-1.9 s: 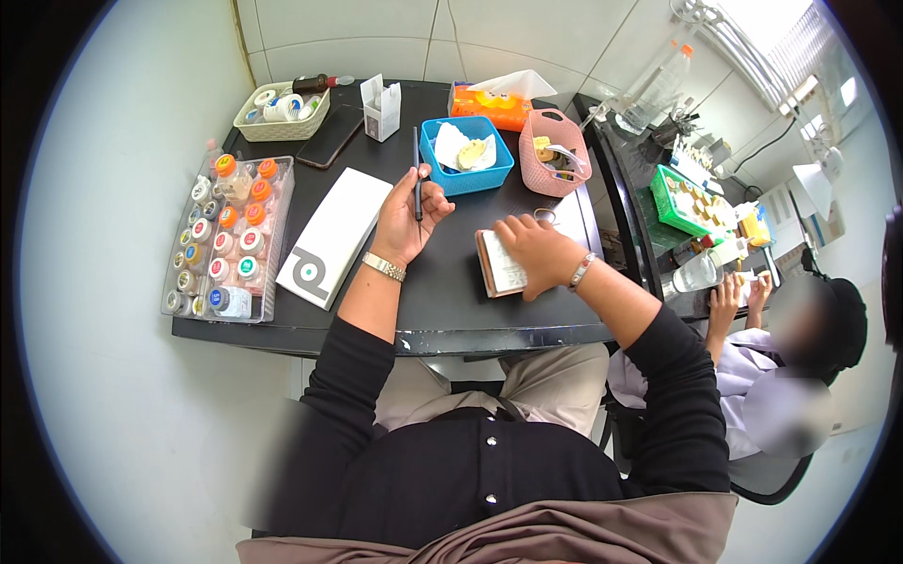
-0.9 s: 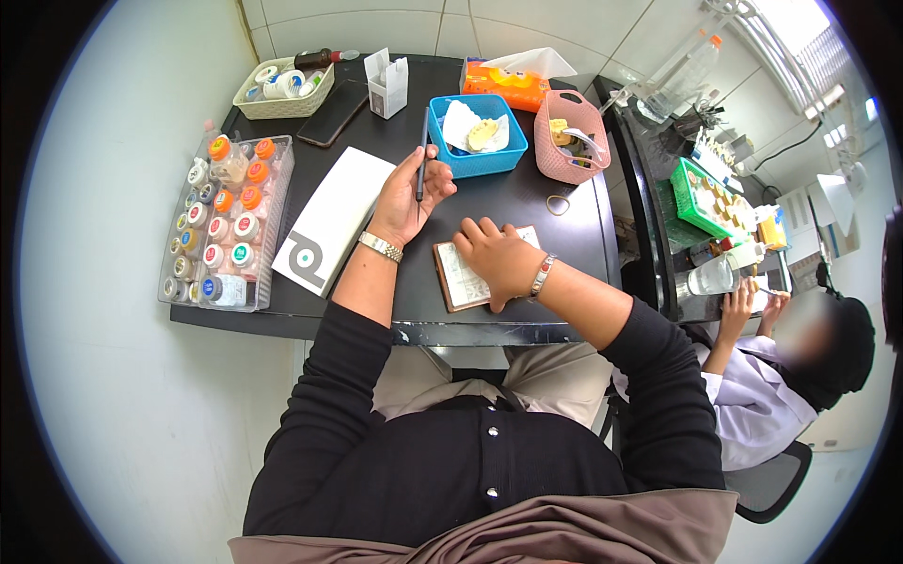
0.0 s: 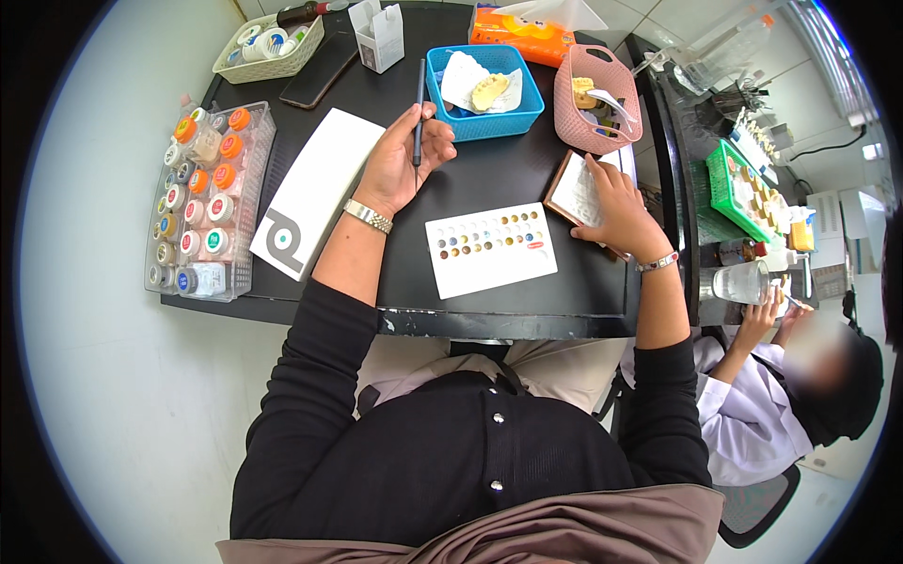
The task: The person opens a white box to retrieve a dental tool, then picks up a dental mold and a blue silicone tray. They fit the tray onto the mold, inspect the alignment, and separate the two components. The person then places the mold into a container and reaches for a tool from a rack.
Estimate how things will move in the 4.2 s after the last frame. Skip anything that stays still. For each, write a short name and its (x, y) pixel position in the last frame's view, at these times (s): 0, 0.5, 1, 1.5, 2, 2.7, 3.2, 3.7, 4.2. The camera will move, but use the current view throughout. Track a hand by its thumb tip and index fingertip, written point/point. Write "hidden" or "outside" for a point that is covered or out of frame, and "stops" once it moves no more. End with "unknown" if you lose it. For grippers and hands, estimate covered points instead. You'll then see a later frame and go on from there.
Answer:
thin dark-handled brush: (419, 118) (505, 180) (528, 259) (516, 278) (525, 290) (541, 279) (569, 262) (573, 269) (575, 267)
left hand: (416, 107)/(428, 117) (505, 188)/(502, 197) (457, 216)/(449, 155) (455, 301)/(430, 198) (451, 291)/(435, 192) (451, 291)/(440, 198) stops
right hand: (581, 235)/(593, 158) (548, 215)/(568, 161) (565, 271)/(561, 266) (549, 294)/(552, 288) (552, 308)/(557, 301) (564, 303)/(568, 300) (592, 279)/(593, 270) (605, 277)/(602, 268) (607, 278)/(608, 264)

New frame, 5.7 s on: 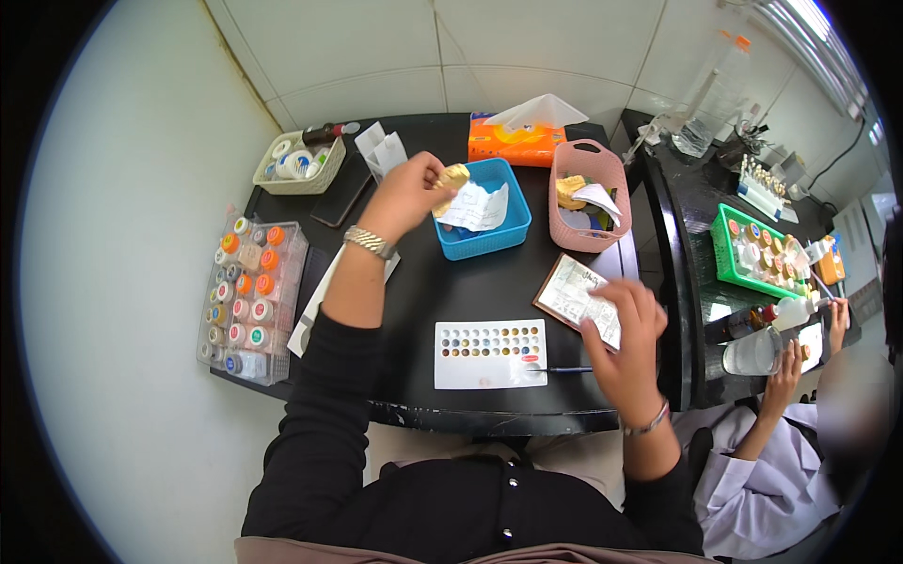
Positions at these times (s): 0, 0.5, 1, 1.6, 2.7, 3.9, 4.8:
yellow dental mold: (450, 183) (433, 300) (428, 295) (429, 286) (470, 258) (476, 271) (481, 275)
light blue dental mold: hidden (428, 188) (428, 188) (451, 189) (512, 256) (473, 281) (468, 290)
crumpled white paper note: (474, 206) (475, 205) (514, 275) (511, 282) stops
left hand: (454, 191)/(442, 179) (443, 307)/(447, 297) (437, 298)/(450, 282) (418, 275)/(442, 264) (451, 235)/(480, 232) (456, 259)/(479, 235) (467, 267)/(482, 238)
right hand: (588, 326)/(597, 296) (475, 212)/(481, 178) (511, 265)/(503, 244) (471, 183)/(483, 178) (552, 237)/(531, 228) (507, 282)/(520, 247) (493, 291)/(512, 261)

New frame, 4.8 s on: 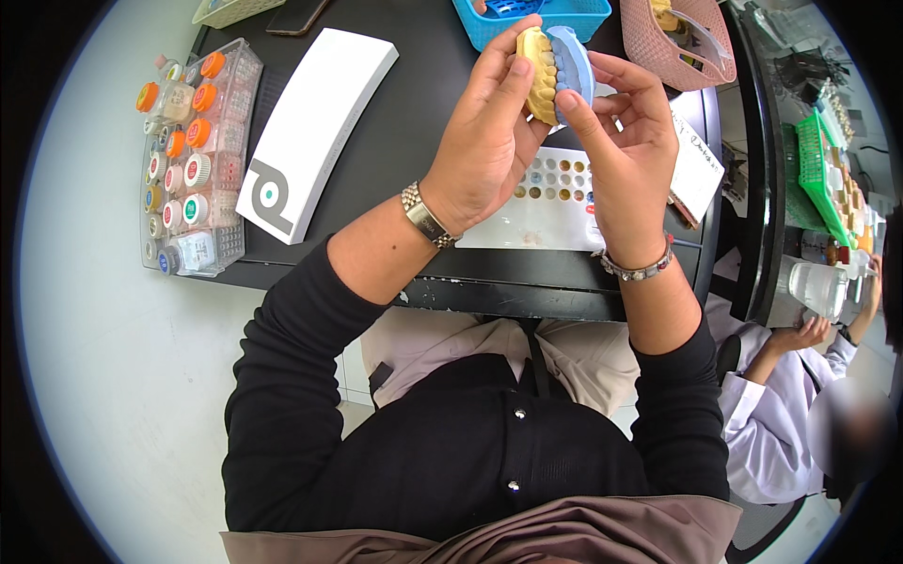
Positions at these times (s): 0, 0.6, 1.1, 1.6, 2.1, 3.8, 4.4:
light blue dental mold: (571, 68) (570, 72) (573, 74) (584, 72) (578, 75) (555, 104) (555, 119)
left hand: (519, 57)/(538, 23) (517, 50)/(533, 29) (524, 51)/(534, 29) (533, 55)/(539, 27) (534, 51)/(543, 25) (579, 126)/(569, 32) (565, 164)/(569, 48)
right hand: (561, 100)/(591, 62) (576, 90)/(590, 60) (580, 90)/(593, 61) (589, 93)/(601, 49) (579, 102)/(595, 62) (544, 119)/(596, 69) (545, 148)/(622, 49)

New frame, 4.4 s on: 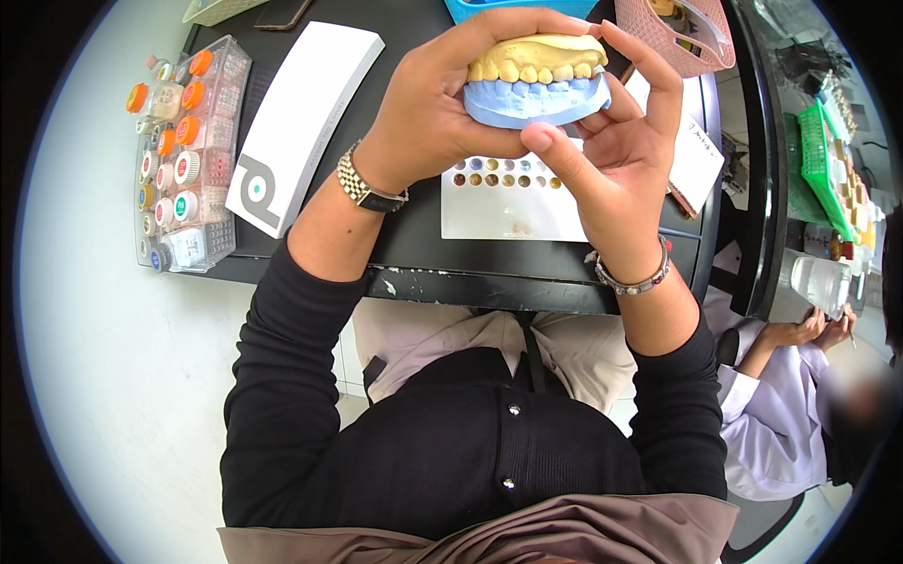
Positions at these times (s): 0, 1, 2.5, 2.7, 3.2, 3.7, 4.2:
left hand: (551, 151)/(554, 30) (546, 166)/(568, 43) (563, 128)/(577, 28) (562, 127)/(577, 25) (559, 137)/(578, 32) (566, 152)/(569, 41) (557, 158)/(555, 31)
right hand: (528, 133)/(609, 29) (515, 152)/(612, 49) (553, 111)/(595, 31) (549, 112)/(591, 32) (530, 130)/(602, 38) (518, 140)/(598, 43) (518, 167)/(613, 52)

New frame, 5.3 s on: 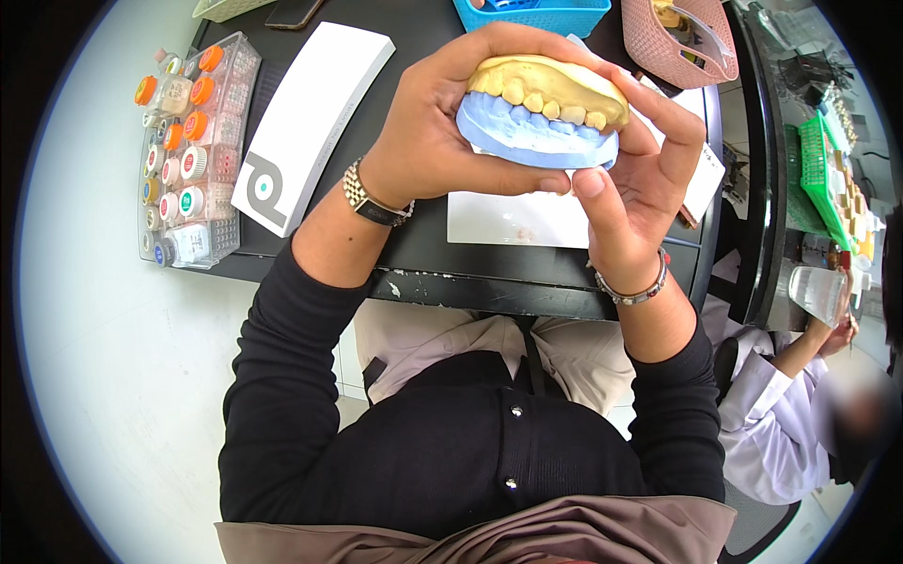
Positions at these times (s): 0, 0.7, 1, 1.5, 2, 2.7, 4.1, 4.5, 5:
light blue dental mold: (536, 135) (533, 131) (535, 132) (534, 119) (539, 111) (540, 121) (541, 120) (540, 126) (548, 124)
left hand: (556, 194)/(575, 54) (568, 172)/(590, 57) (567, 168)/(589, 61) (559, 162)/(575, 51) (564, 151)/(575, 50) (548, 91)/(548, 77) (537, 98)/(557, 63) (524, 90)/(568, 63) (522, 79)/(580, 63)
right hand: (563, 175)/(626, 81) (581, 161)/(619, 69) (561, 158)/(618, 65) (556, 148)/(608, 61) (567, 129)/(609, 61) (546, 118)/(569, 73) (537, 127)/(578, 70) (553, 139)/(595, 73) (558, 139)/(606, 71)

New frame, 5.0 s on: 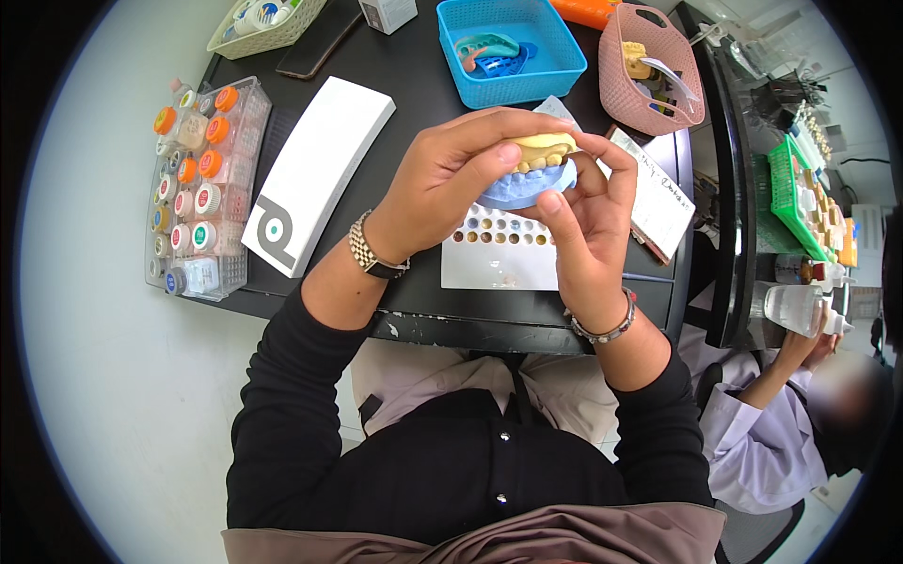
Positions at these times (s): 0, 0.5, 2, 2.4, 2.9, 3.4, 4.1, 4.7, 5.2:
yellow dental mold: (538, 149) (523, 152) (527, 141) (532, 137) (533, 133) (538, 140) (518, 145) stops
light blue dental mold: (529, 185) (530, 183) (532, 177) (536, 172) (535, 168) (539, 178) stops
left hand: (507, 148)/(556, 129) (532, 172)/(556, 129) (536, 214)/(555, 123) (541, 209)/(559, 118) (541, 201)/(550, 112) (545, 218)/(559, 108) (531, 169)/(544, 123) (521, 157)/(536, 125) (524, 161)/(542, 125)
right hand: (537, 198)/(579, 134) (535, 201)/(576, 134) (570, 176)/(583, 111) (575, 175)/(587, 109) (569, 173)/(585, 108) (558, 189)/(601, 119) (528, 193)/(575, 126) stops

